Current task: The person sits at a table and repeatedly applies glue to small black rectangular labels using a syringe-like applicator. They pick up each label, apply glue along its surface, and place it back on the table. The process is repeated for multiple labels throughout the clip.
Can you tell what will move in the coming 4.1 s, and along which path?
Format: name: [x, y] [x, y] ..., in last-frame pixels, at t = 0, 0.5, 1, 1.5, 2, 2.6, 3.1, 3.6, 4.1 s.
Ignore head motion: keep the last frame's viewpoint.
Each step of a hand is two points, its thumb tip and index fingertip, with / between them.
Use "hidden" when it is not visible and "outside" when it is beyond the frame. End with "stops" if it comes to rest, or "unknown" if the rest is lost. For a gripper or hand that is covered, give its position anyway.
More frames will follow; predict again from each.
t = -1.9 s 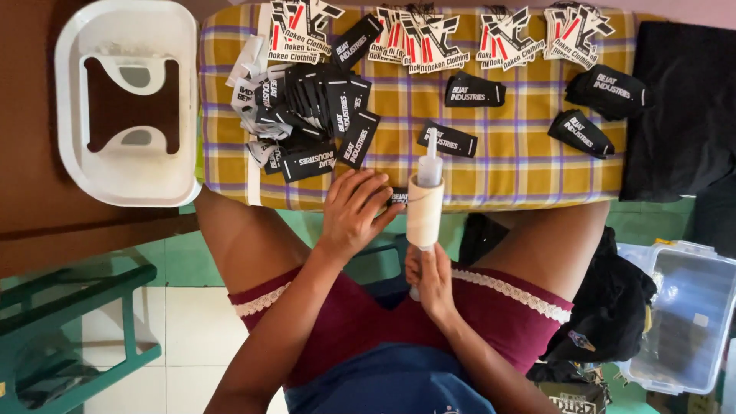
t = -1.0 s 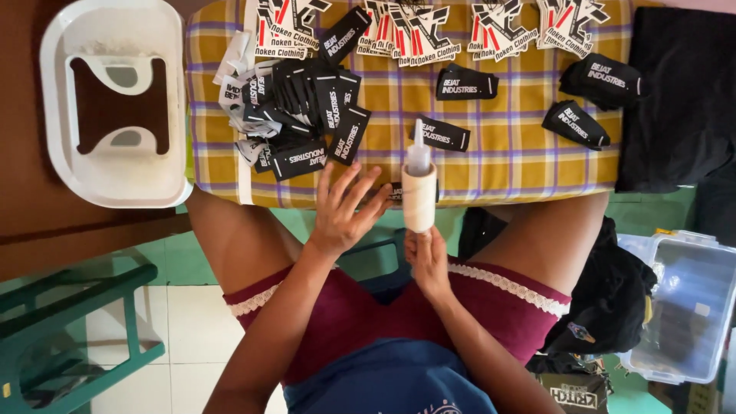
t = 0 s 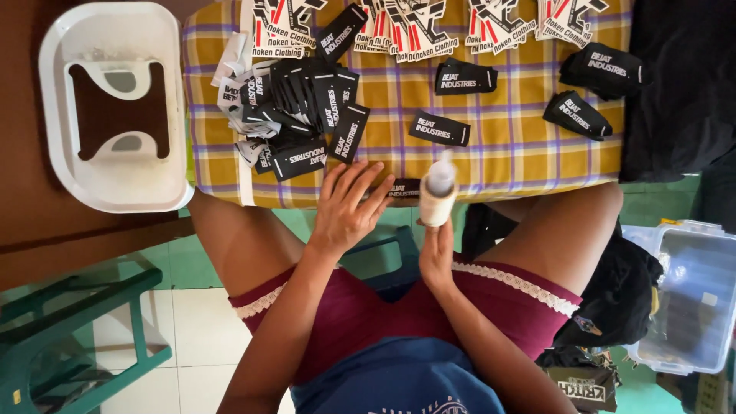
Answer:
syringe applicator with cardboard sleeve: [437, 200] [402, 182] [473, 192] [454, 180] [514, 181] [512, 177] [512, 176] [507, 172] [501, 173]
black rectangular label: [405, 192] [417, 187] [412, 191] [415, 192] [420, 191] [445, 151] [448, 136] hidden hidden
thin stack of black labels: [440, 129] [440, 129] [440, 129] [440, 129] [440, 129] [440, 129] [440, 129] [437, 133] [434, 154]
left hand: [394, 194]/[395, 178] [394, 195]/[394, 180] [395, 196]/[396, 180] [397, 196]/[397, 180] [424, 201]/[425, 190] [444, 154]/[453, 140] [461, 151]/[455, 130] [440, 151]/[444, 139] [433, 174]/[430, 162]
right hand: [437, 223]/[436, 204] [411, 226]/[395, 231] [461, 229]/[446, 237] [462, 226]/[453, 233] [502, 219]/[482, 215] [502, 217]/[481, 212] [504, 215]/[481, 210] [499, 214]/[477, 208] [493, 212]/[473, 207]

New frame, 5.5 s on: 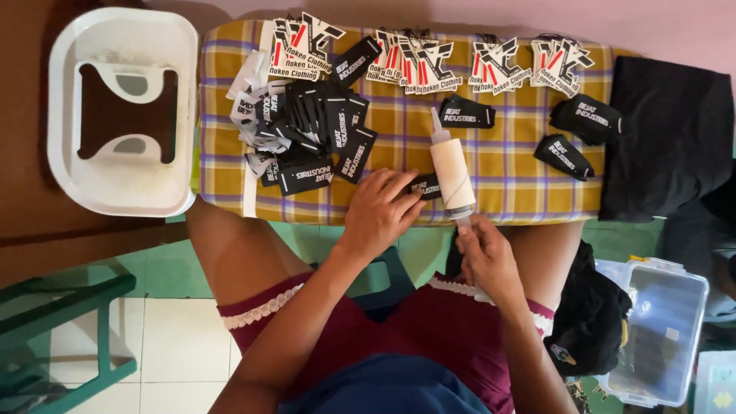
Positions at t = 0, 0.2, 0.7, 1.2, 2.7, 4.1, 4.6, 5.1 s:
syringe applicator with cardboard sleeve: [453, 179] [462, 184] [528, 201] [534, 199] [528, 196] [515, 192] [422, 205] [447, 200]
thin stack of black labels: [423, 187] [429, 187] [434, 183] [436, 176] [465, 115] hidden hidden hidden
black rectangular label: [354, 154] [354, 154] [354, 154] [354, 154] [354, 154] [424, 197] stops
left hand: [424, 200]/[421, 193] [425, 200]/[421, 193] [435, 204]/[437, 185] [443, 193]/[445, 180] [465, 133]/[477, 127] [421, 217]/[418, 206] [407, 206]/[405, 191] [408, 204]/[403, 199]
right hand: [465, 229]/[456, 229] [467, 238]/[470, 237] [511, 234]/[495, 237] [520, 234]/[502, 236] [517, 231]/[499, 238] [501, 227]/[486, 230] [433, 241]/[414, 247] [459, 239]/[443, 251]

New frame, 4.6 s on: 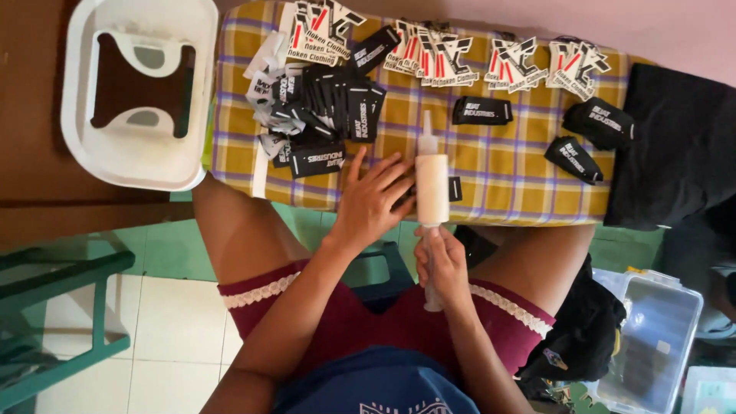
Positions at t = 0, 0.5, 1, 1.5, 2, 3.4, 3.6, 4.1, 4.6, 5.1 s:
syringe applicator with cardboard sleeve: [432, 194] [457, 193] [499, 196] [479, 215] [444, 208] [457, 209] [486, 204] [438, 205] [469, 211] [466, 209]
right hand: [441, 231]/[420, 236] [467, 232]/[449, 243] [488, 240]/[477, 251] [482, 252]/[464, 265] [449, 242]/[437, 261] [459, 245]/[449, 266] [483, 240]/[470, 261] [436, 236]/[421, 246] [458, 243]/[448, 259] [459, 241]/[451, 257]

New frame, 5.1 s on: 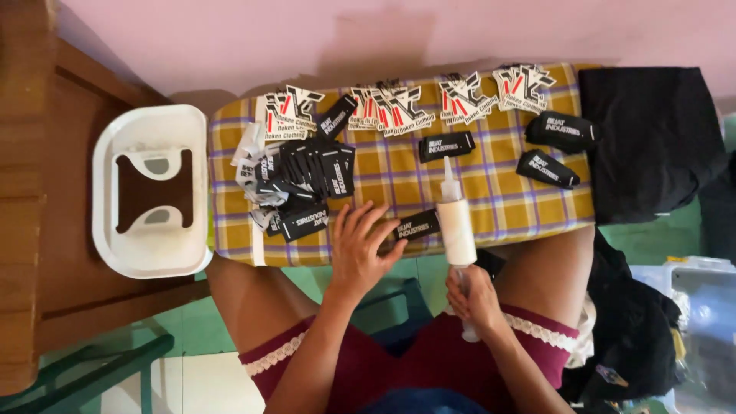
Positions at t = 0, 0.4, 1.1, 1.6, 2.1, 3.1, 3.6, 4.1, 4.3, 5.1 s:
syringe applicator with cardboard sleeve: [457, 236] [433, 241] [504, 229] [524, 218] [521, 218] [513, 213] [513, 216] [513, 219] [508, 218] [468, 198]
black rectangular label: [416, 225] [405, 229] [429, 227] [443, 213] [458, 145] hidden hidden hidden hidden hidden
small stack of black labels: [446, 146] [446, 146] [446, 146] [446, 146] [446, 146] [445, 192] [447, 196] [439, 198] [436, 197] [428, 194]
left hand: [406, 236]/[398, 223] [405, 237]/[399, 221] [435, 247]/[431, 227] [451, 226]/[453, 205] [458, 163]/[464, 143] [445, 211]/[456, 193] [448, 219]/[461, 176] [426, 229]/[424, 193] [423, 225]/[422, 195] [419, 213]/[416, 200]
right hand: [457, 268]/[454, 285] [448, 267]/[445, 292] [496, 259]/[491, 288] [515, 245]/[502, 268] [514, 245]/[500, 272] [509, 241]/[494, 260] [510, 242]/[498, 269] [502, 243]/[492, 274] [498, 244]/[487, 267] [480, 233]/[463, 248]

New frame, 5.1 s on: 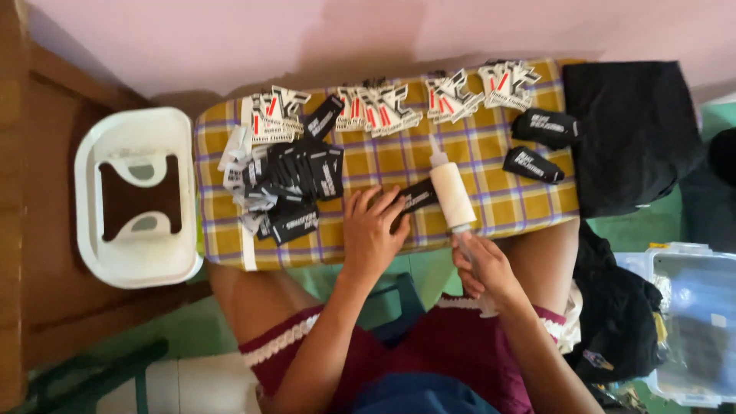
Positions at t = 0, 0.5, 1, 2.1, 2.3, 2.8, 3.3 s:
syringe applicator with cardboard sleeve: [454, 199] [499, 203] [495, 203] [566, 215] [567, 216] [479, 214] [464, 211]
small stack of black labels: [415, 197] [424, 198] [455, 151] stops
fanned stack of black labels: [534, 166] [534, 166] [534, 166] [536, 176] [503, 191] [434, 209] [429, 209]
left hand: [406, 215]/[404, 202] [419, 218]/[414, 190] [445, 165]/[447, 158] [514, 188]/[525, 167] [491, 208]/[493, 190] [437, 223]/[428, 208] [425, 222]/[425, 210]
right hand: [467, 234]/[451, 248] [492, 240]/[476, 241] [492, 237]/[474, 240] [541, 246]/[517, 238] [542, 247]/[516, 239] [476, 247]/[456, 253] [474, 253]/[480, 260]

